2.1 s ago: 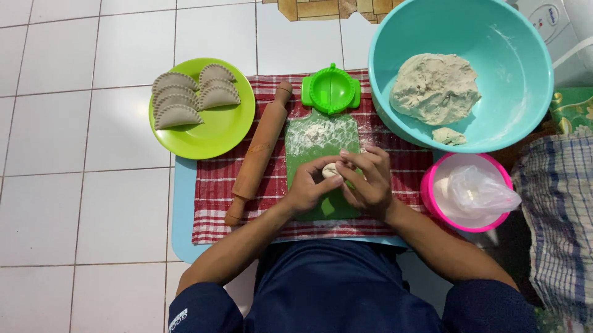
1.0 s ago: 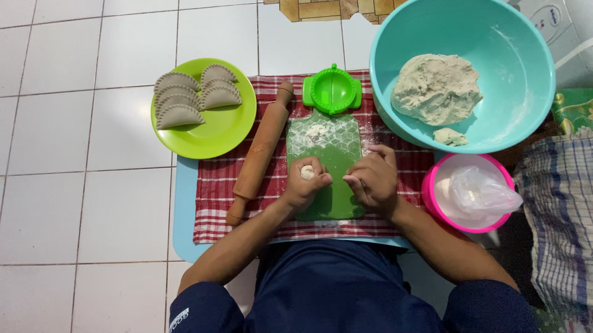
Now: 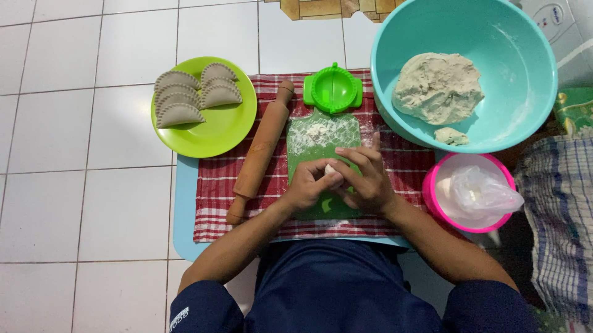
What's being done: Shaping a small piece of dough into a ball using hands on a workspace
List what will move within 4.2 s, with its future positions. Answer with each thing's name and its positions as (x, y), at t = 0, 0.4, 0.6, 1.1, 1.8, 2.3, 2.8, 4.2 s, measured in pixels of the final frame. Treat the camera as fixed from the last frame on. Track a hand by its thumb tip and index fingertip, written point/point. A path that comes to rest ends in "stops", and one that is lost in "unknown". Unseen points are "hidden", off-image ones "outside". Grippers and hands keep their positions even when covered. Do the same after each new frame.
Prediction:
small dough ball: (332, 172) (333, 175) (331, 174) (333, 175) (340, 177) (343, 175) (328, 175) (316, 169)
left hand: (341, 174)/(343, 174) (343, 185)/(343, 172) (340, 179)/(342, 175) (347, 183)/(344, 173) (338, 178)/(346, 159) (335, 174)/(347, 159) (337, 175)/(338, 168) (330, 171)/(327, 159)

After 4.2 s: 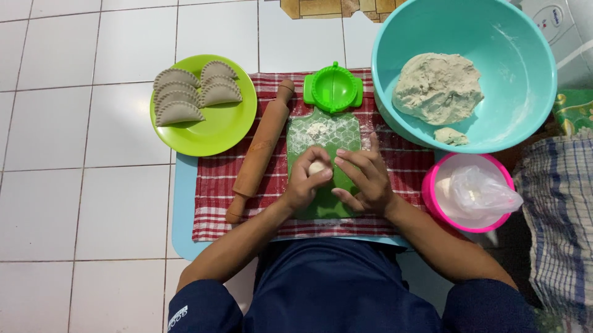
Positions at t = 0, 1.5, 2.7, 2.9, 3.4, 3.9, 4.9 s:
small dough ball: (317, 168) (339, 167) (335, 170) (334, 172) (331, 180) (313, 172) (320, 176)
left hand: (331, 170)/(327, 158) (332, 165)/(333, 147) (344, 182)/(343, 153) (346, 184)/(345, 161) (349, 187)/(349, 172) (338, 177)/(327, 165) (324, 159)/(329, 149)
right hand: (334, 189)/(336, 160) (338, 174)/(344, 160) (342, 179)/(340, 163) (338, 180)/(348, 152) (336, 184)/(351, 147) (358, 178)/(354, 155) (358, 174)/(349, 153)

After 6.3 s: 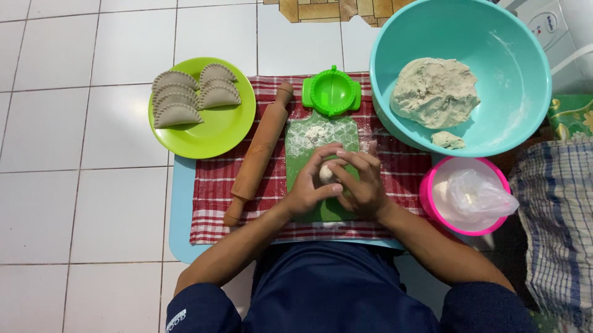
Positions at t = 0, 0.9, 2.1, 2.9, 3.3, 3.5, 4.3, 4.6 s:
small dough ball: (327, 173) (331, 176) (336, 184) (326, 184) (338, 178) stops
left hand: (341, 188)/(339, 148) (343, 184)/(344, 160) (333, 175)/(341, 161) (340, 185)/(343, 170) (334, 167)/(339, 159) stops
right hand: (331, 184)/(329, 164) (334, 184)/(334, 171) (335, 198)/(333, 173) (331, 188)/(331, 179) (328, 189)/(341, 167) (332, 192)/(339, 167) (333, 180)/(340, 162) (333, 185)/(340, 166)

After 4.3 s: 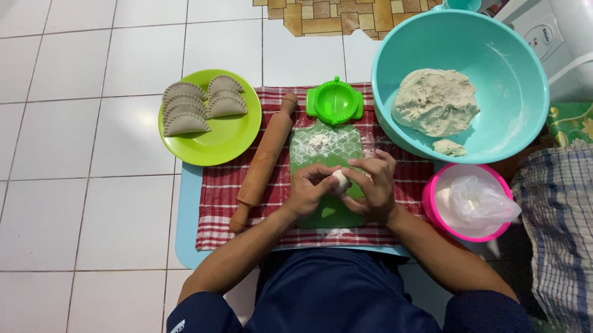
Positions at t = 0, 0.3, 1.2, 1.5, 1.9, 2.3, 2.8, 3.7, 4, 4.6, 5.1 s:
left hand: (336, 176)/(337, 167) (336, 174)/(339, 163) (342, 184)/(341, 164) (339, 182)/(340, 169) (334, 178)/(336, 168) (336, 181)/(338, 171) (347, 195)/(341, 170) (336, 170)/(338, 160) (331, 166)/(336, 167) (336, 174)/(339, 165) (334, 175)/(337, 163)
right hand: (336, 186)/(343, 168) (336, 192)/(343, 172) (339, 203)/(342, 172) (337, 208)/(341, 177) (332, 215)/(343, 178) (331, 213)/(343, 180) (335, 197)/(340, 185) (337, 185)/(346, 167) (338, 190)/(344, 163) stops

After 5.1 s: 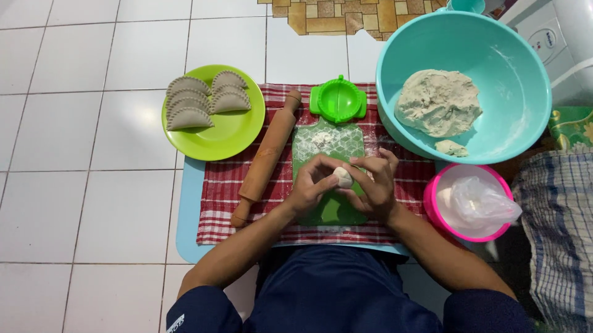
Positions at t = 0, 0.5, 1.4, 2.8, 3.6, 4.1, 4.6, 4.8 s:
small dough ball: (343, 178) (340, 182) (312, 178) (330, 175) (296, 173) (328, 174) (337, 176) (344, 167)
left hand: (336, 175)/(339, 163) (340, 181)/(341, 170) (336, 179)/(320, 188) (329, 163)/(336, 162) (290, 170)/(296, 164) (338, 175)/(338, 170) (345, 179)/(336, 168) (343, 159)/(351, 152)
right hand: (340, 190)/(345, 167) (337, 189)/(341, 170) (331, 205)/(335, 179) (329, 188)/(335, 161) (323, 188)/(327, 182) (348, 214)/(357, 207) (335, 180)/(342, 166) (339, 170)/(344, 152)

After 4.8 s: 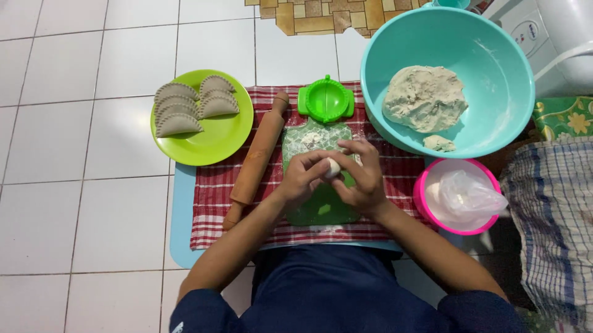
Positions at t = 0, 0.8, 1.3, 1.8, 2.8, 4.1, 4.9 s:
small dough ball: (331, 167) (331, 173) (332, 170) (332, 164) (324, 181) (325, 179) (333, 169)
left hand: (329, 160)/(338, 152) (332, 169)/(333, 163) (337, 170)/(335, 166) (329, 158)/(331, 155) (321, 169)/(325, 167) (335, 184)/(334, 169) (329, 170)/(331, 161)
right hand: (325, 170)/(329, 153) (326, 173)/(333, 163) (330, 173)/(336, 158) (323, 167)/(333, 152) (322, 184)/(323, 172) (325, 184)/(325, 168) (332, 175)/(337, 163)

